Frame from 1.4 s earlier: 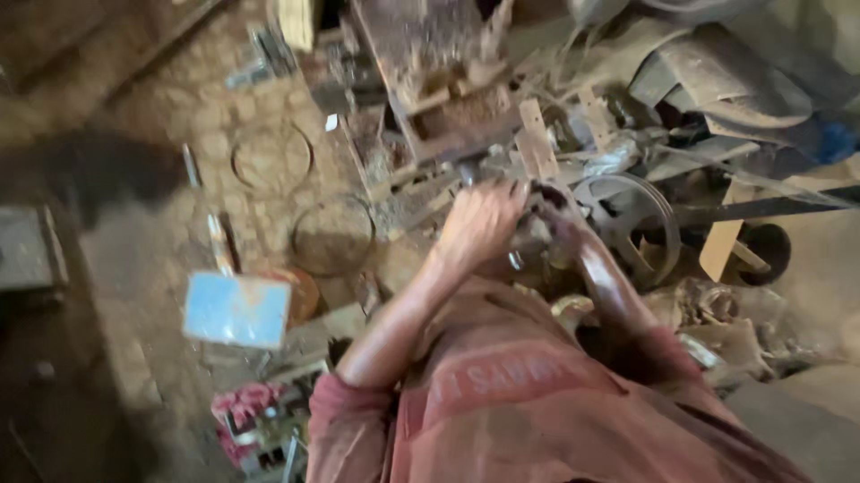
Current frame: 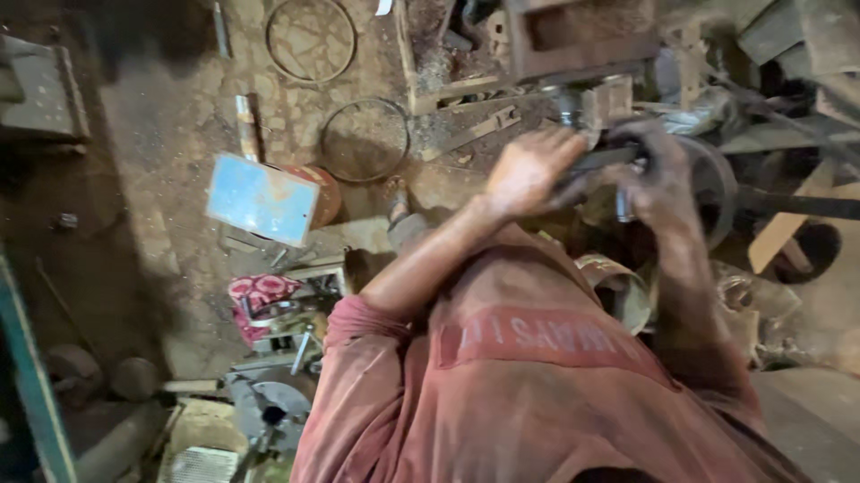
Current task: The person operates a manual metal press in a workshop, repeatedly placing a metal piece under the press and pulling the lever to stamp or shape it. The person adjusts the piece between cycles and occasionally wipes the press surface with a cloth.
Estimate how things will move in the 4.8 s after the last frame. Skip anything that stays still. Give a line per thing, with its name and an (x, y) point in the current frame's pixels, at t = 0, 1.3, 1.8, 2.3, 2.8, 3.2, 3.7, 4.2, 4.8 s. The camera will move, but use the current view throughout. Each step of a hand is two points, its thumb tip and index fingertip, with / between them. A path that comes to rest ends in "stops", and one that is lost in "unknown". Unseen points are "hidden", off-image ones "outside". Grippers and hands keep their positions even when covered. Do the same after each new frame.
metal handwheel with crank handle: (598, 164) (574, 175) (571, 168) (558, 171) (552, 166) (544, 161) (557, 163) (568, 194) (588, 189)
left hand: (589, 179)/(584, 141) (564, 211)/(579, 154) (545, 186)/(551, 158) (529, 177)/(540, 162) (460, 203)/(496, 170) (182, 268)/(216, 265) (292, 187)/(317, 189) (657, 202)/(667, 177) (631, 159)/(643, 142)
right hand: (608, 166)/(622, 138) (583, 175)/(640, 147) (552, 178)/(619, 139) (563, 169)/(611, 141) (519, 170)/(598, 142) (520, 170)/(595, 140) (512, 170)/(584, 148) (517, 191)/(566, 183) (552, 200)/(560, 209)

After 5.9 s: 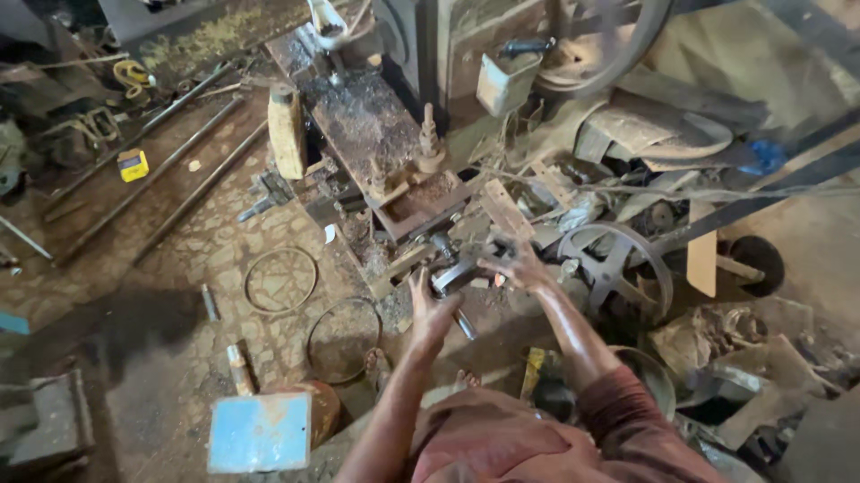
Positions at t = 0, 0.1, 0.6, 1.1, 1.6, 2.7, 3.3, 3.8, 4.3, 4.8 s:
metal handwheel with crank handle: (460, 271) (459, 271) (460, 269) (465, 266) (468, 269) (490, 263) (499, 273) (485, 271) (506, 279) (480, 289)
left hand: (463, 292)/(434, 259) (458, 298)/(435, 265) (452, 304)/(443, 273) (452, 297)/(434, 285) (457, 290)/(460, 285) (492, 281)/(470, 244) (485, 281)/(486, 257) (480, 295)/(476, 258) (518, 298)/(524, 261) (479, 319)/(484, 280)
right hand: (479, 266)/(483, 246) (474, 267)/(485, 253) (464, 273)/(477, 256) (490, 252)/(485, 238) (482, 262)/(490, 249) (509, 245)/(504, 231) (504, 270)/(519, 255) (495, 264)/(503, 248) (508, 231)/(506, 222) (477, 269)/(501, 256)

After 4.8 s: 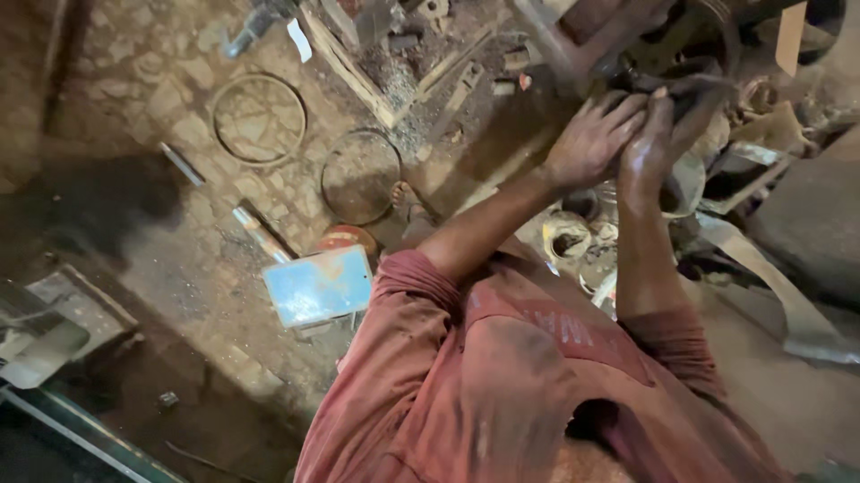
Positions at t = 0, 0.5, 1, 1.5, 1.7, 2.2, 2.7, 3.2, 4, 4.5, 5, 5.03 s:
metal handwheel with crank handle: (652, 121) (652, 126) (660, 96) (658, 85) (656, 84) (675, 86) (655, 106) (640, 100) (655, 102) (668, 98) (654, 100) (651, 101)
left hand: (632, 156)/(651, 107) (611, 152)/(644, 89) (690, 82)/(702, 46) (686, 104)/(703, 49) (680, 101)/(704, 49) (683, 120)/(712, 47) (647, 149)/(681, 89) (562, 127)/(580, 83) outside outside outside outside
right hand: (666, 96)/(708, 73) (657, 95)/(677, 83) (704, 39)/(666, 43) (686, 43)/(658, 48) (691, 48)/(664, 45) (694, 35)/(681, 40) (700, 48)/(699, 46) (668, 89)/(710, 29) (654, 143)/(711, 54) (660, 132)/(717, 47) (618, 144)/(703, 56) (616, 144)/(705, 55)

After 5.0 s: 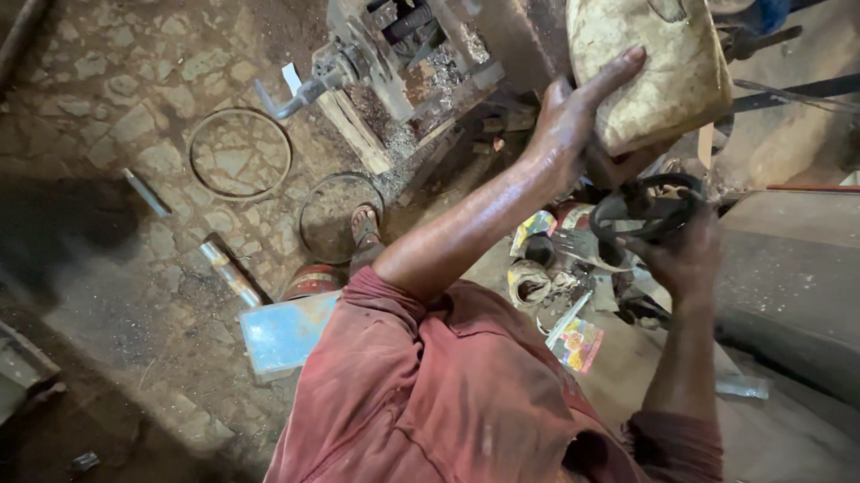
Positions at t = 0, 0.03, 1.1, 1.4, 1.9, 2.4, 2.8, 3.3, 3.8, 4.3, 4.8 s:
metal handwheel with crank handle: (648, 215) (645, 215) (645, 208) (645, 211) (653, 214) (652, 218) (651, 221) (645, 219) (641, 225) (642, 223) (633, 197)
cream plastic oil jug: (648, 67) (647, 67) (763, 31) (752, 33) (749, 35) (746, 31) (661, 81) (423, 42) (399, 19) (432, 12) (432, 12)
left hand: (632, 63)/(639, 66) (632, 64)/(638, 68) (741, 17)/(755, 4) (708, 30)/(727, 1) (714, 36)/(724, 14) (699, 41)/(706, 13) (649, 112)/(602, 53) (415, 74)/outside (366, 27)/(362, 2) (571, 246)/(581, 226) (664, 199)/(669, 175)
right hand: (619, 242)/(683, 191) (617, 241)/(685, 190) (608, 236)/(683, 201) (602, 239)/(677, 207) (600, 227)/(670, 218) (591, 228)/(665, 223) (594, 237)/(657, 226) (601, 249)/(635, 235) (588, 254)/(620, 244) (620, 262)/(667, 234) (653, 173)/(631, 159)

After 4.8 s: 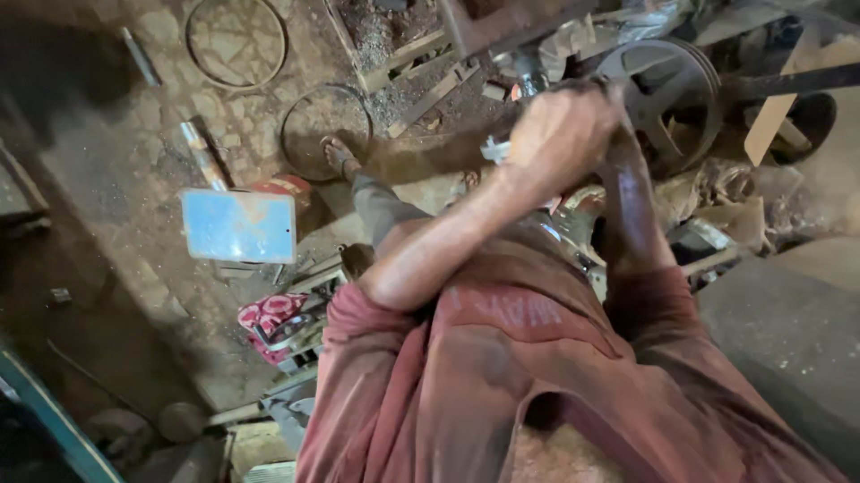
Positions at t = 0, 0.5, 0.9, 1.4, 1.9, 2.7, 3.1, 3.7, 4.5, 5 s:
metal handwheel with crank handle: (564, 118) (562, 99) (540, 102) (543, 92) (546, 98) (535, 94) (540, 83) (547, 96) (542, 130) (527, 129)
left hand: (590, 119)/(604, 84) (555, 125)/(554, 94) (527, 124)/(513, 100) (565, 105)/(568, 77) (546, 121)/(544, 95) (538, 118)/(533, 83) (541, 103)/(553, 73) (540, 120)/(545, 89) (530, 147)/(534, 116) (518, 144)/(518, 115)
right hand: (604, 93)/(585, 72) (568, 105)/(580, 72) (544, 114)/(576, 53) (576, 68)/(557, 47) (558, 99)/(557, 77) (546, 90)/(547, 54) (543, 79)/(541, 43) (542, 113)/(552, 69) (532, 150)/(567, 108) (511, 152)/(543, 110)

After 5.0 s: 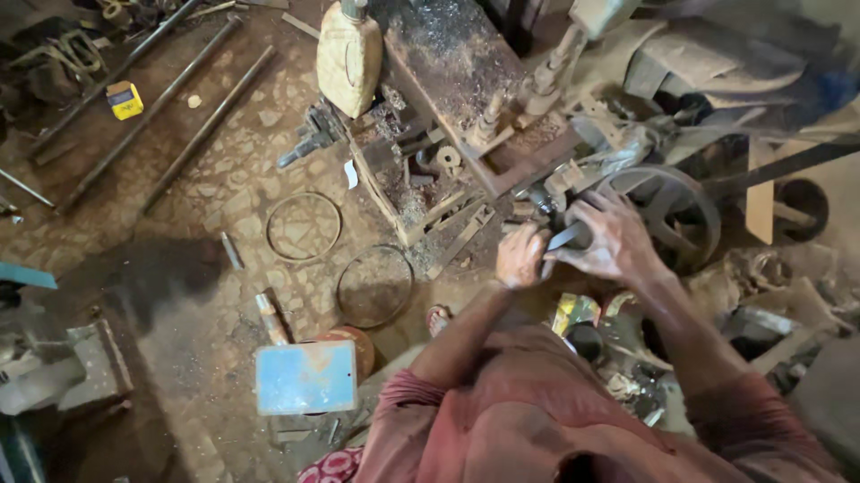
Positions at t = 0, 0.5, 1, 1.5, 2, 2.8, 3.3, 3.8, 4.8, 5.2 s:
metal handwheel with crank handle: (562, 239) (584, 221) (562, 221) (557, 226) (577, 215) (585, 243) (574, 245) (542, 277) (560, 238) (557, 240)
left hand: (556, 254)/(551, 232) (598, 227)/(595, 199) (577, 228)/(575, 210) (546, 237)/(535, 229) (579, 234)/(580, 206) (570, 264)/(564, 242) (554, 269)/(551, 235) (545, 281)/(574, 255) (587, 229)/(590, 206) (588, 234)/(590, 204)
right hand: (555, 257)/(571, 222) (604, 198)/(587, 193) (568, 228)/(560, 215) (563, 240)/(571, 208) (587, 229)/(599, 185) (559, 263)/(608, 209) (568, 267)/(620, 214) (540, 272)/(566, 268) (517, 322)/(515, 322) (507, 326)/(504, 323)

